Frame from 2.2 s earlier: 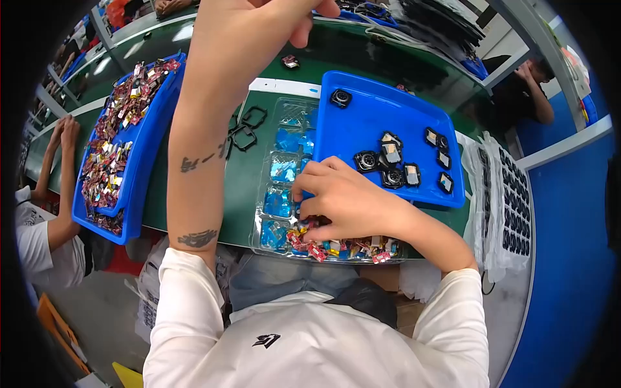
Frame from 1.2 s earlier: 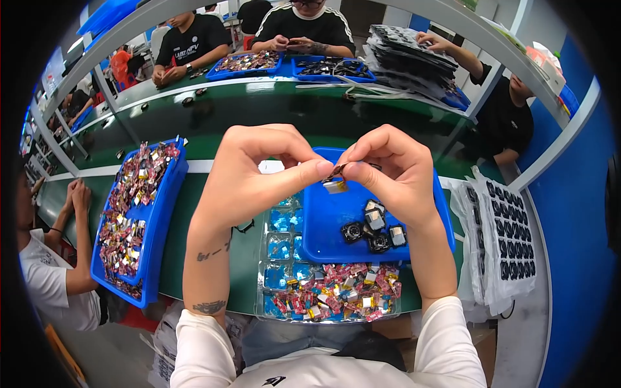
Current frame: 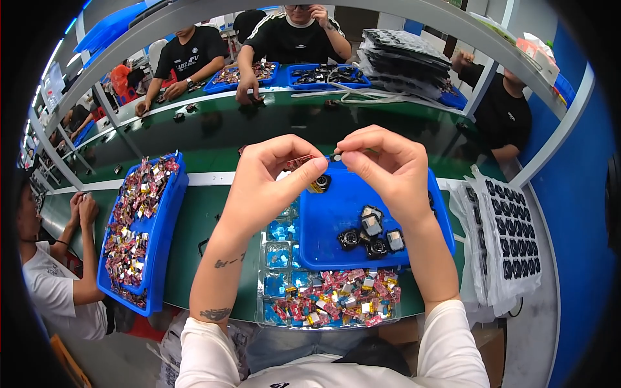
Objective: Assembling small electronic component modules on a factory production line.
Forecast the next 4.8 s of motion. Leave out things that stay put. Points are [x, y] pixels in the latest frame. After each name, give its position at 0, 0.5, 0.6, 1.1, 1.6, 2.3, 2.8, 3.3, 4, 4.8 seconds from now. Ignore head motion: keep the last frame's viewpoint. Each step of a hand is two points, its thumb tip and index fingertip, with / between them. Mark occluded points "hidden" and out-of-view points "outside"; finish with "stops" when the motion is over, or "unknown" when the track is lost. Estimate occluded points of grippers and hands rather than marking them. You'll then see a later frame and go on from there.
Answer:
red circuit board with battery: [304, 160] [303, 166] [304, 168] [272, 150] [255, 161] [262, 162] [286, 167] [341, 191] [297, 182] [304, 183]
black watch housing: [321, 181] [321, 181] [321, 181] [321, 181] [323, 185] [331, 158] [335, 155] [341, 155] [340, 163] [330, 180]
left hand: [325, 161]/[323, 162] [325, 170]/[325, 167] [325, 172]/[326, 170] [292, 147]/[294, 150] [297, 152]/[299, 153] [301, 154]/[300, 153] [315, 159]/[312, 152] [316, 192]/[325, 185] [310, 171]/[305, 167] [314, 172]/[312, 164]
right hand: [343, 160]/[340, 147] [347, 165]/[354, 157] [342, 168]/[349, 160] [330, 188]/[328, 185] [334, 187]/[318, 175] [331, 156]/[320, 147] [337, 155]/[323, 145] [341, 153]/[324, 139] [329, 167]/[320, 146] [324, 184]/[307, 157]

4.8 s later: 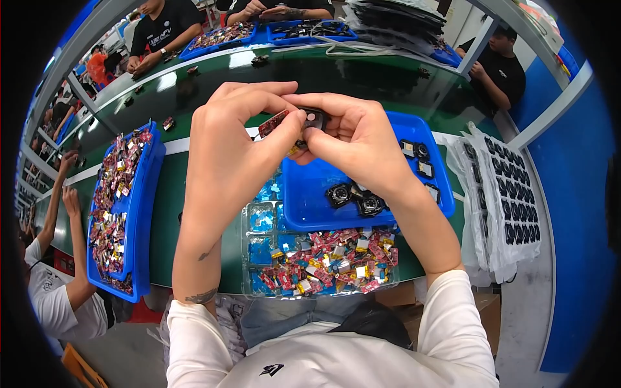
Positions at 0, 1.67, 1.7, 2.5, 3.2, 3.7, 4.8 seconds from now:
red circuit board with battery: [275, 122] [315, 109] [314, 108] [362, 98] [322, 107] stops
black watch housing: [310, 121] [323, 108] [322, 107] [366, 98] [325, 108] stops
red circuit board with battery: hidden hidden hidden hidden [275, 253] [290, 187] hidden
left hand: [293, 116]/[291, 108] [308, 104]/[300, 105] [308, 103]/[300, 105] [248, 71]/[232, 111] [283, 73]/[262, 119] [289, 115]/[278, 120] [296, 112]/[292, 108]
right hand: [306, 131]/[285, 102] [325, 105]/[313, 83] [326, 104]/[315, 81] [354, 92]/[358, 92] [300, 259]/[276, 261] [300, 185]/[296, 181] [303, 210]/[301, 198]

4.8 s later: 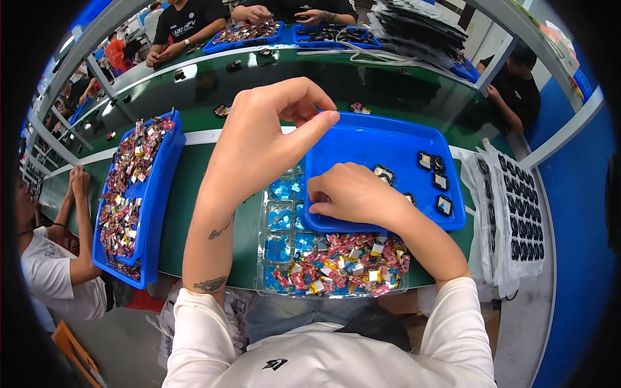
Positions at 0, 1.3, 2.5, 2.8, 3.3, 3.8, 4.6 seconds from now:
red circuit board with battery: hidden [333, 151] [324, 129] [364, 135] [385, 144] [350, 131] [294, 114]
black watch housing: [357, 200] [357, 200] [357, 200] [357, 200] [357, 200] [357, 200] [361, 121]
left hand: [329, 115]/[324, 111] [331, 134]/[324, 134] [338, 141]/[329, 128] [352, 139]/[348, 133] [369, 143]/[365, 142] [359, 128]/[359, 129] [329, 109]/[327, 115]
right hand: [321, 211]/[320, 200] [364, 164]/[360, 160] [367, 129]/[365, 120] [376, 135]/[379, 136] [399, 129]/[398, 142] [374, 170]/[366, 141] [358, 125]/[351, 96]

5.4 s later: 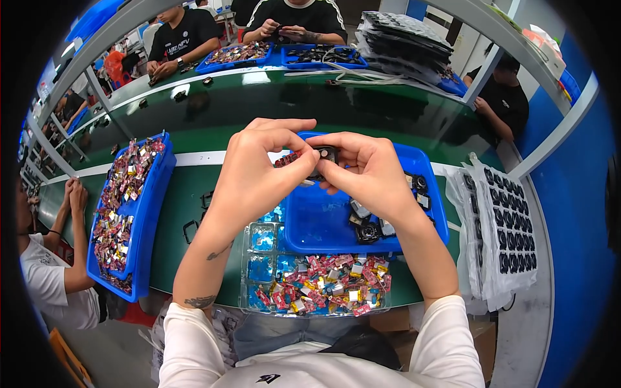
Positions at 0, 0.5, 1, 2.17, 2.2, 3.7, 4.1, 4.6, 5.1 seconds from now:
red circuit board with battery: [286, 159] [304, 151] [323, 144] [375, 122] [370, 124] hidden hidden hidden hidden
black watch housing: [323, 160] [328, 155] [342, 145] [376, 123] [372, 125] hidden hidden hidden hidden
red circuit board with battery: hidden hidden hidden hidden hidden [308, 157] [315, 133] [305, 157] [290, 157]
left hand: [310, 155]/[306, 153] [319, 149]/[315, 147] [323, 153]/[315, 154] [270, 103]/[263, 105] [272, 102]/[265, 104] [296, 162]/[293, 154] [293, 144]/[312, 131] [308, 167]/[309, 159] [320, 167]/[311, 164]
right hand: [320, 162]/[309, 143] [332, 143]/[321, 127] [339, 136]/[334, 126] [366, 113]/[369, 114] [368, 115]/[371, 116] [323, 151]/[322, 142] [334, 148]/[335, 138] [341, 148]/[340, 141] [345, 140]/[339, 144]

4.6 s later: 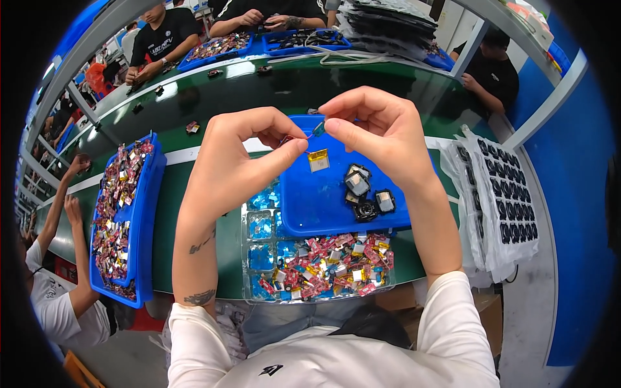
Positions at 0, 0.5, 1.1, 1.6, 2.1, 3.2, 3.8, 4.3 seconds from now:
red circuit board with battery: [294, 139] [276, 141] [295, 143] [284, 140] [280, 139] [274, 136] [316, 125] [316, 129]
black watch housing: [358, 172] [358, 172] [358, 172] [357, 179] [316, 146] [310, 132] [326, 121] [330, 126]
black watch housing: [352, 197] [352, 197] [352, 197] [352, 197] [308, 167] hidden [307, 146] [307, 146]
left hand: [298, 149]/[298, 141] [310, 146]/[301, 145] [312, 145]/[309, 141] [305, 137]/[302, 135] [303, 135]/[298, 139] [294, 126]/[290, 130] [311, 121]/[309, 120] [316, 126]/[310, 126]
right hand: [330, 126]/[328, 119] [333, 117]/[327, 122] [326, 122]/[325, 126] [360, 179]/[353, 169] [323, 147]/[319, 139] [310, 129]/[306, 119] [332, 111]/[329, 100] [330, 117]/[328, 109]

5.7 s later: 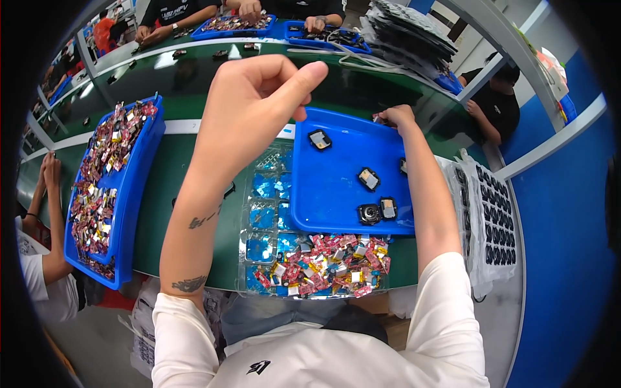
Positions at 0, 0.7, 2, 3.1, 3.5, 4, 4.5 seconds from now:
red circuit board with battery: [380, 118] [352, 114] [352, 114] [352, 114] [352, 114] [352, 114] hidden
black watch housing: [384, 120] [353, 116] [353, 116] [353, 116] [353, 116] [353, 116] hidden
red circuit board with battery: hidden [282, 266] [353, 117] [321, 129] [322, 124] [322, 124] [328, 128]
black watch housing: [369, 178] [369, 178] [369, 178] [369, 178] [369, 178] [365, 178] [347, 132]
left hand: [325, 68]/[303, 101] [346, 93]/[317, 126] [344, 118]/[346, 95] [348, 132]/[339, 123] [350, 135]/[344, 135] [355, 134]/[347, 138] [337, 120]/[333, 125]
right hand: [380, 114]/[381, 115] [285, 270]/[283, 259] [364, 125]/[368, 97] [365, 127]/[360, 120] [366, 131]/[359, 133] [371, 168]/[360, 142] [350, 127]/[343, 109]

